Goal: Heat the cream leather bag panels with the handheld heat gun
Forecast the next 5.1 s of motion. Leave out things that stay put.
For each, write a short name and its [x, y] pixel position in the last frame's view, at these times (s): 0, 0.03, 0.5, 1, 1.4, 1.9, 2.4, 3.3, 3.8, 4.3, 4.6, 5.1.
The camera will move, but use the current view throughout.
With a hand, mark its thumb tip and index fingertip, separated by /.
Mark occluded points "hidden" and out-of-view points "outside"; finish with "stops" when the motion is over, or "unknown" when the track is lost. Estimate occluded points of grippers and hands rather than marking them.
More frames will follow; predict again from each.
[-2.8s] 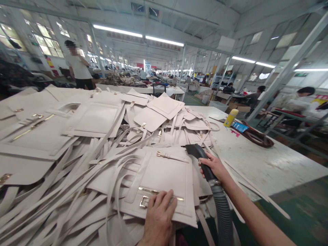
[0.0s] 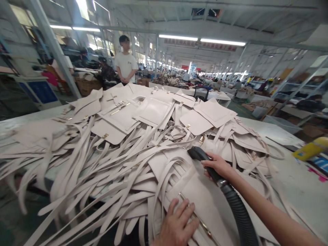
black handheld heat gun with hose: [206, 163] [206, 162] [231, 182] [281, 221] [240, 225] [229, 224] [223, 181] [226, 213] [238, 215] [225, 229] [227, 231] [215, 207]
cream leather bag panel with gold zipper: [202, 204] [203, 203] [219, 107] [181, 161] [182, 168] [180, 170] [177, 175] [179, 174] [177, 172] [175, 171] [176, 172] [175, 174]
left hand: [194, 229]/[197, 222] [195, 229]/[198, 222] [197, 121]/[198, 115] [166, 171]/[166, 167] [184, 189]/[179, 181] [194, 193]/[196, 193] [201, 206]/[207, 210] [199, 194]/[204, 198] [197, 197]/[200, 203] [194, 200]/[197, 204] [195, 201]/[196, 208] [194, 201]/[195, 208]

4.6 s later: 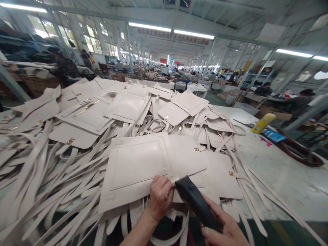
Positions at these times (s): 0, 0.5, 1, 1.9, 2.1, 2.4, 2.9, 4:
black handheld heat gun with hose: [197, 202] [187, 185] [189, 174] [188, 183] [187, 183] [185, 183] [181, 174] [137, 233]
cream leather bag panel with gold zipper: [154, 164] [153, 166] [154, 165] [154, 164] [155, 164] [153, 165] [152, 165] [154, 171]
left hand: [173, 186]/[174, 192] [172, 186]/[174, 192] [171, 188]/[174, 194] [162, 167]/[166, 168] [162, 167]/[165, 168] [161, 166]/[162, 168] [151, 170]/[154, 166] [82, 223]/[90, 214]
right hand: [204, 229]/[196, 194] [189, 199]/[181, 171] [195, 186]/[182, 163] [198, 204]/[186, 176] [197, 203]/[185, 175] [195, 203]/[183, 175] [189, 188]/[175, 166] outside/[129, 224]

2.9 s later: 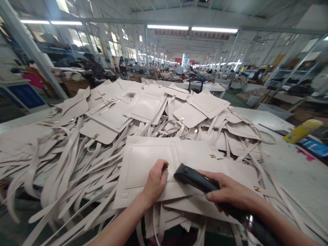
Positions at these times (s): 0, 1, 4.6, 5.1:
black handheld heat gun with hose: [200, 182] [154, 238] [179, 141] [140, 159]
cream leather bag panel with gold zipper: [168, 167] [170, 174] [168, 162] [175, 161]
left hand: [167, 172]/[170, 169] [104, 213]/[111, 205] [131, 146]/[131, 148] [131, 153]/[137, 155]
right hand: [209, 200]/[193, 172] outside/[147, 226] [179, 145]/[182, 140] [150, 172]/[140, 155]

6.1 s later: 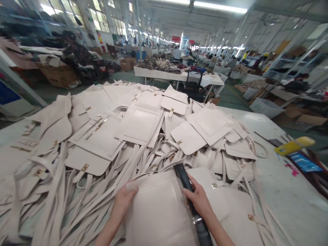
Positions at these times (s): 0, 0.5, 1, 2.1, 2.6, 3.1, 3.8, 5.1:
black handheld heat gun with hose: [187, 186] [205, 204] [203, 180] hidden hidden [246, 193] [183, 197] [183, 196]
cream leather bag panel with gold zipper: [167, 205] [169, 209] [173, 208] hidden hidden [190, 189] stops
pink thread snips: [292, 168] [292, 168] [292, 168] [292, 168] [278, 165] [277, 201] [208, 218] [203, 222]
left hand: [137, 188]/[136, 182] [185, 173]/[184, 172] [189, 168]/[190, 169] unknown
right hand: [185, 189]/[187, 174] [206, 214]/[206, 194] [201, 188]/[200, 170] [288, 163]/[290, 161] [281, 165]/[282, 165] [273, 199]/[269, 196] [211, 217]/[209, 220] [202, 206]/[203, 214]

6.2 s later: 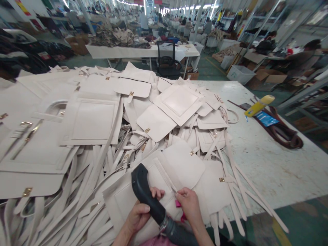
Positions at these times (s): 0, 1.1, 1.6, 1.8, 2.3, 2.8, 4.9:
black handheld heat gun with hose: [146, 195] hidden hidden hidden [197, 188] [172, 196] hidden
cream leather bag panel with gold zipper: [156, 181] [156, 181] [156, 181] [156, 181] [156, 181] [156, 188] [112, 85]
pink thread snips: [178, 201] [191, 185] [256, 161] [263, 157] stops
right hand: [175, 190]/[177, 198] [199, 172]/[196, 175] [266, 152]/[268, 150] [247, 157]/[246, 154] [205, 213]/[198, 181] [183, 220]/[175, 185] unknown

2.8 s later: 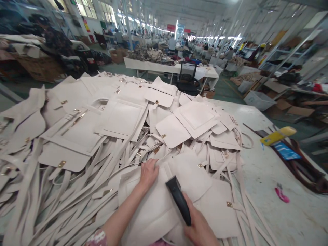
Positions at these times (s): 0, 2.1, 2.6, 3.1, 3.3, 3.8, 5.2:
black handheld heat gun with hose: [180, 200] hidden [208, 185] [208, 192] [217, 197] outside outside
cream leather bag panel with gold zipper: [161, 191] [144, 92] stops
left hand: [157, 166]/[159, 160] [183, 199]/[190, 183] [186, 214]/[191, 192] [187, 213]/[191, 192] [188, 217]/[192, 195] [190, 226]/[193, 201] [147, 212]/[159, 204]

